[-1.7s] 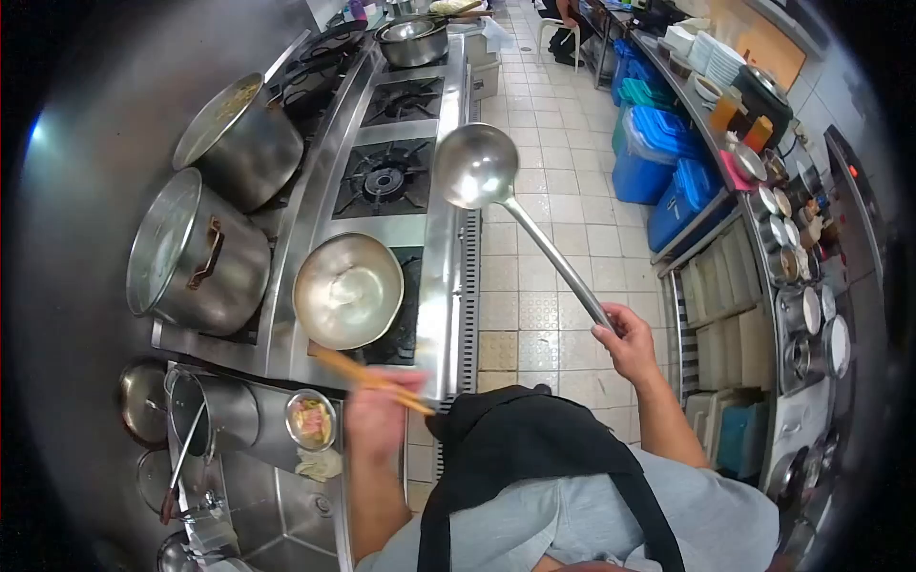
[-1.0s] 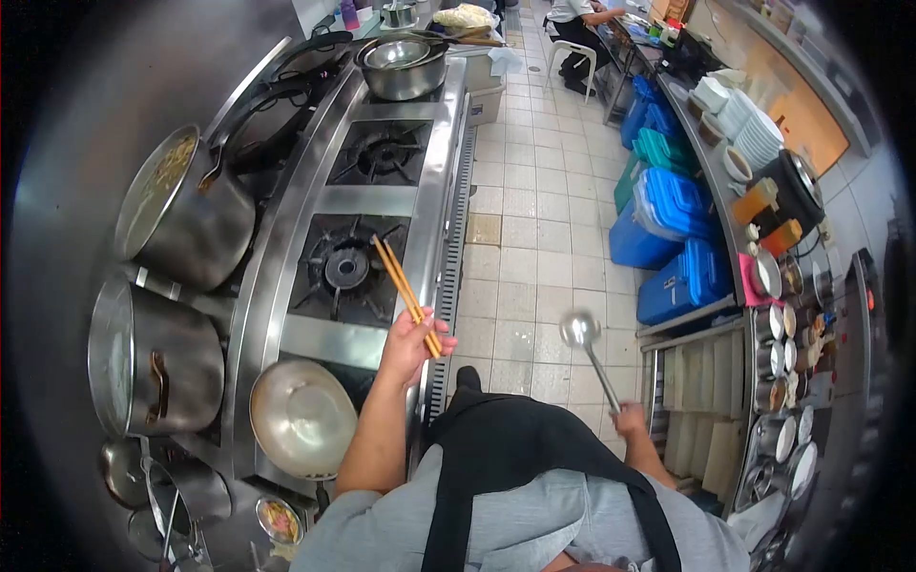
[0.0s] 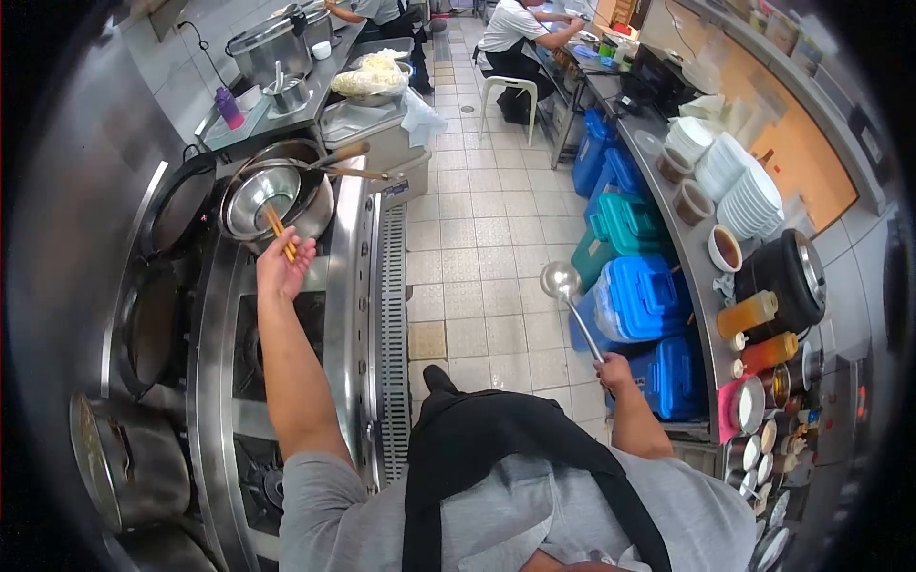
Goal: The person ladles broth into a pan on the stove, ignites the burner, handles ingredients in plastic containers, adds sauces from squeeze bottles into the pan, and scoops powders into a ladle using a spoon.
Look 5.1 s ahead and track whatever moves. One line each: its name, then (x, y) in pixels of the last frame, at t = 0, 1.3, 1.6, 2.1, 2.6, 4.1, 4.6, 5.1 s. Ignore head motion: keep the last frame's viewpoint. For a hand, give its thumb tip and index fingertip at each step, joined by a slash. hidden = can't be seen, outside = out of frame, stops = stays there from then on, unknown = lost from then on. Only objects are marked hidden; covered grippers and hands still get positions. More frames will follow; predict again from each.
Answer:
long steel ladle: (572, 307) (504, 352) (482, 427) (438, 502) (436, 497) outside hidden hidden
pair of wooden chopsticks: (279, 233) (282, 204) (282, 204) hidden hidden hidden hidden hidden
left hand: (287, 230)/(295, 232) (498, 554)/(500, 552) outside outside unknown
right hand: (592, 366)/(593, 365) (550, 355)/(557, 355) (527, 422)/(533, 418) (468, 477)/(476, 473) (469, 497)/(478, 503) outside unknown

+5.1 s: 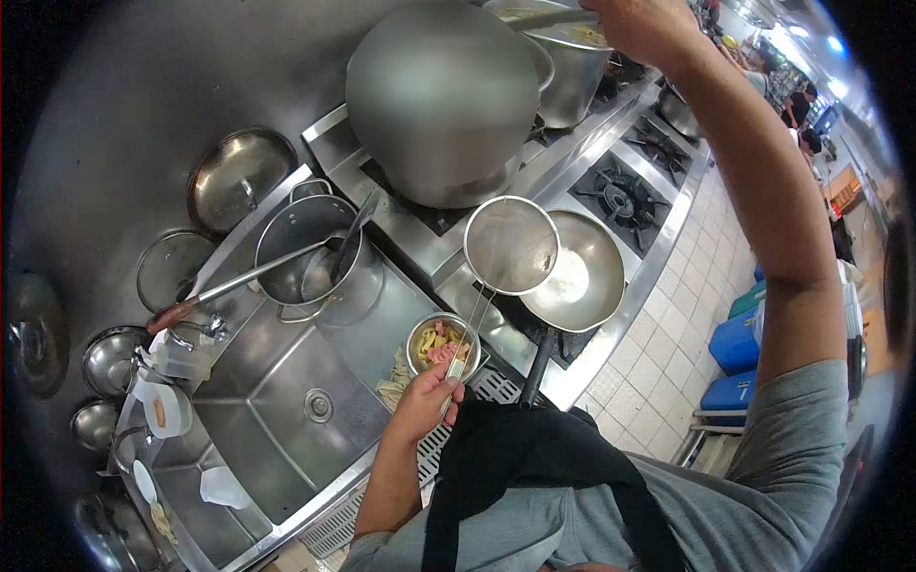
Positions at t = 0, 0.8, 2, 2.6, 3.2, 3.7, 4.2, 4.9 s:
long steel ladle: (537, 21) (594, 58) (665, 230) (634, 156) (578, 62) (637, 168) (667, 254) (527, 59)
mesh strainer with white handle: (504, 262) (520, 252) (566, 292) (572, 268) (543, 263) (563, 292) (583, 298) (572, 261)
left hand: (454, 379)/(467, 374) (481, 364)/(488, 356) (524, 369)/(529, 365) (520, 367)/(527, 359) (501, 371)/(510, 361) (531, 359)/(539, 347) (541, 371)/(547, 364) (520, 368)/(528, 359)
right hand: (618, 23)/(608, 21) (657, 67)/(670, 81) (752, 258)/(748, 237) (717, 53)/(710, 44) (670, 68)/(664, 68) (812, 165)/(801, 156) (748, 275)/(744, 259) (717, 70)/(712, 63)

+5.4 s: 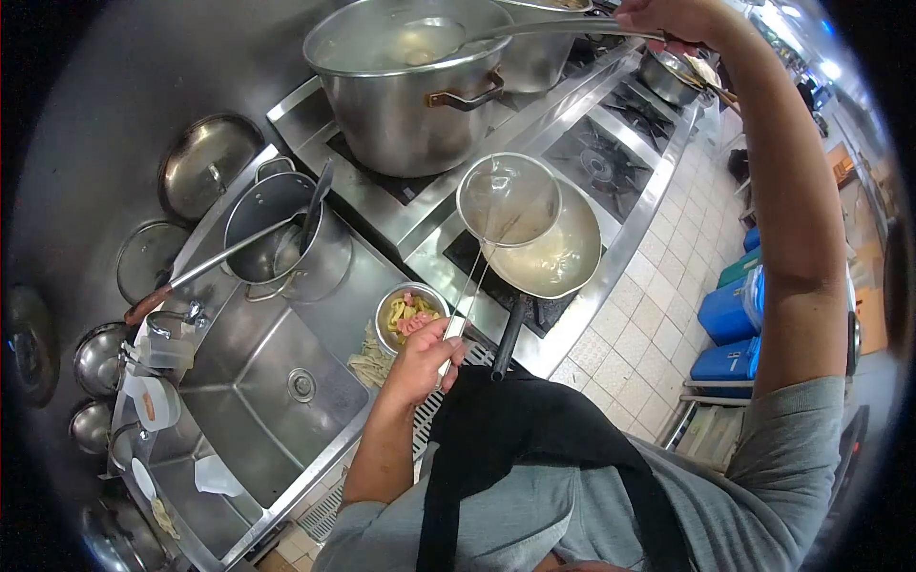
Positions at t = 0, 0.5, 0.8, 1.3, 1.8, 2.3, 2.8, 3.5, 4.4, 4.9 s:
long steel ladle: (487, 33) (590, 126) (633, 180) (631, 214) (681, 249) (683, 300) (695, 194) (446, 8) (570, 88) (648, 229)
mesh strainer with white handle: (501, 219) (536, 207) (553, 226) (542, 245) (553, 245) (419, 8) (366, 13) (523, 199) (536, 219) (551, 249)
left hand: (459, 339)/(471, 330) (487, 323)/(495, 312) (502, 332)/(511, 321) (493, 334)/(501, 326) (497, 344)/(506, 333) (396, 176)/(407, 155) (355, 155)/(354, 136) (449, 343)/(462, 327) (489, 330)/(499, 317) (520, 336)/(525, 324)
right hand: (635, 29)/(641, 36) (787, 107)/(782, 113) (760, 208)/(755, 197) (719, 296)/(726, 279) (701, 369)/(707, 362) (694, 400)/(698, 394) (715, 336)/(717, 328) outside (793, 160)/(790, 171) (728, 280)/(730, 272)

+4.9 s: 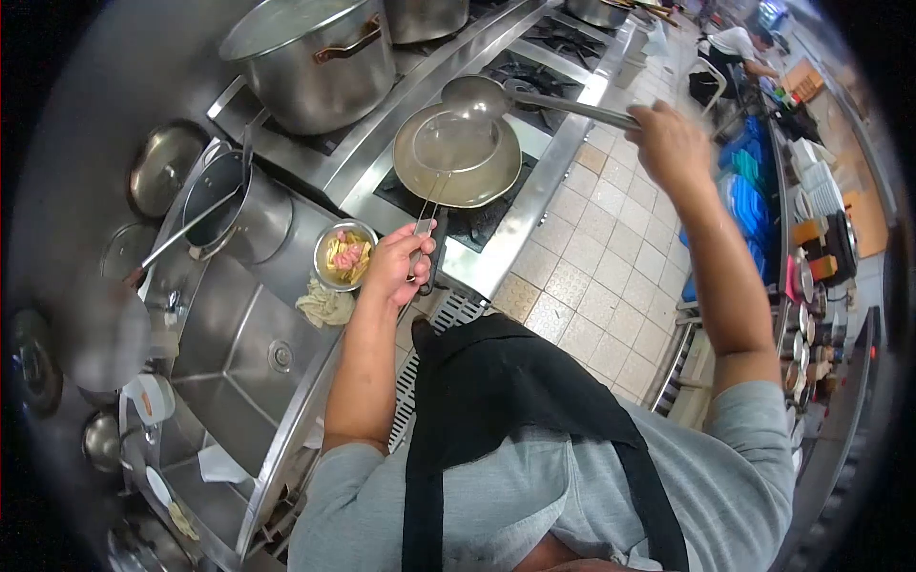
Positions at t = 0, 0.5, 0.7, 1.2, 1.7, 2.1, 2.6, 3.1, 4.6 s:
long steel ladle: (518, 96) (570, 95) (562, 89) (407, 48) (208, 271) (189, 235) (192, 245) hidden hidden
mesh strainer with white handle: (452, 154) (349, 202) (233, 299) (220, 365) (157, 250) (211, 200) (217, 209) hidden hidden
orange stove lighter: (872, 352) (872, 352) (872, 352) (872, 352) (872, 352) (872, 352) (872, 352) (872, 352) (879, 333)
left hand: (424, 234)/(432, 224) (312, 346)/(319, 325) (242, 421)/(242, 405) (235, 423)/(230, 411) (140, 360)/(134, 337) (168, 257)/(174, 247) (331, 312)/(334, 288) (480, 250)/(504, 247) (627, 270)/(621, 276)
right hand: (637, 132)/(640, 125) (643, 212)/(642, 210) (640, 216)/(637, 220) (531, 192)/(529, 193) (245, 284)/(253, 276) (220, 256)/(225, 272) (421, 271)/(409, 273) (680, 365)/(671, 363) (872, 344)/(873, 356)

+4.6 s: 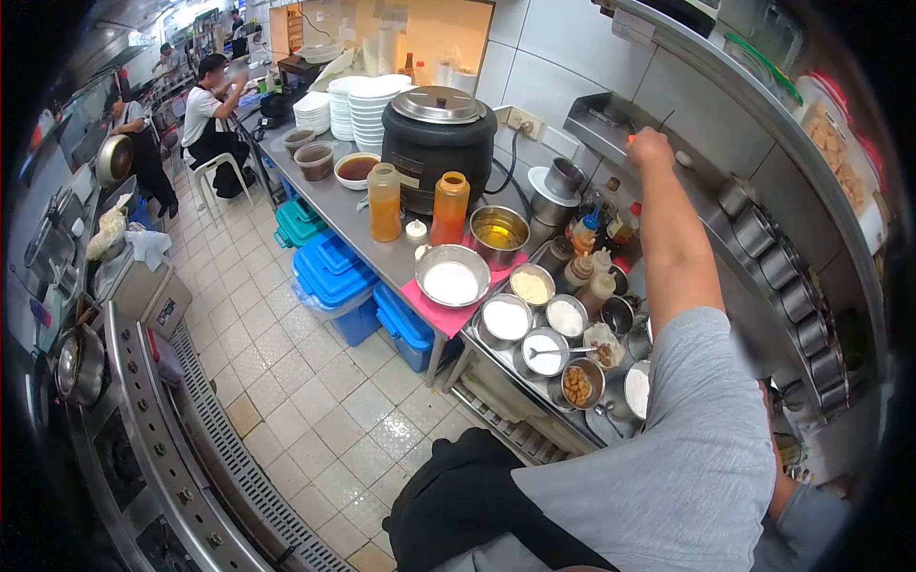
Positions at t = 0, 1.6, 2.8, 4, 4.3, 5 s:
orange stove lighter: (634, 140) outside (251, 557) (691, 178) (657, 172) hidden
left hand: (359, 536)/(365, 536) outside outside (313, 541)/(319, 544) (282, 506)/(289, 510) (214, 370)/(218, 377)
right hand: (627, 141)/(642, 140) outside/(268, 562) (284, 548)/(271, 532) (684, 181)/(686, 188) (599, 170)/(615, 170) (313, 221)/(326, 219)

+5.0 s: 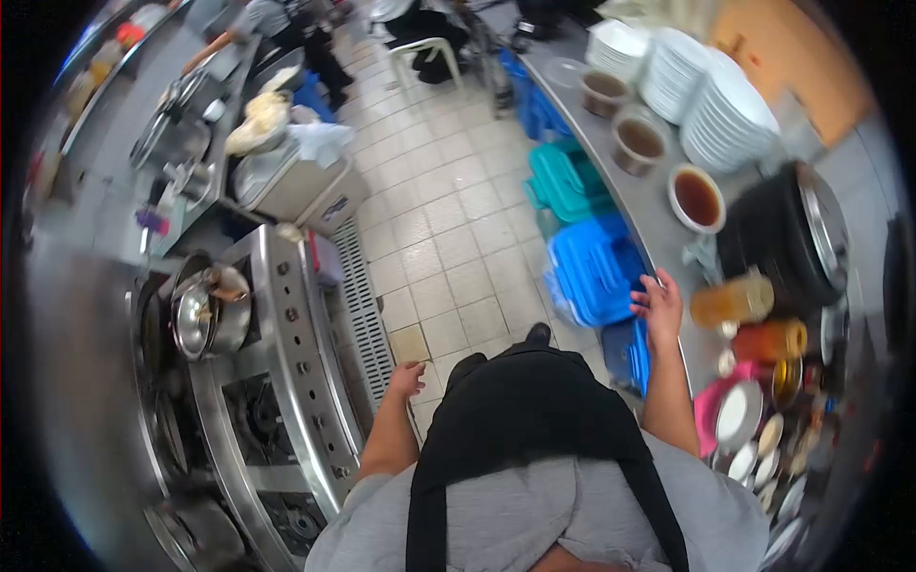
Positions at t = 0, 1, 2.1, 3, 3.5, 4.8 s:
clear plastic tub of brown sauce: (637, 144) (637, 144) (589, 119) (296, 89) (230, 110) (202, 154)
left hand: (422, 364)/(421, 365) (461, 127)/(461, 130) (564, 111)/(560, 114) (286, 102)/(281, 107) (222, 124)/(222, 129) (212, 177)/(213, 179)
right hand: (649, 279)/(655, 269) (658, 162)/(658, 171) (619, 138)/(619, 141) (316, 73)/(317, 74) (242, 94)/(243, 95) (210, 142)/(211, 141)

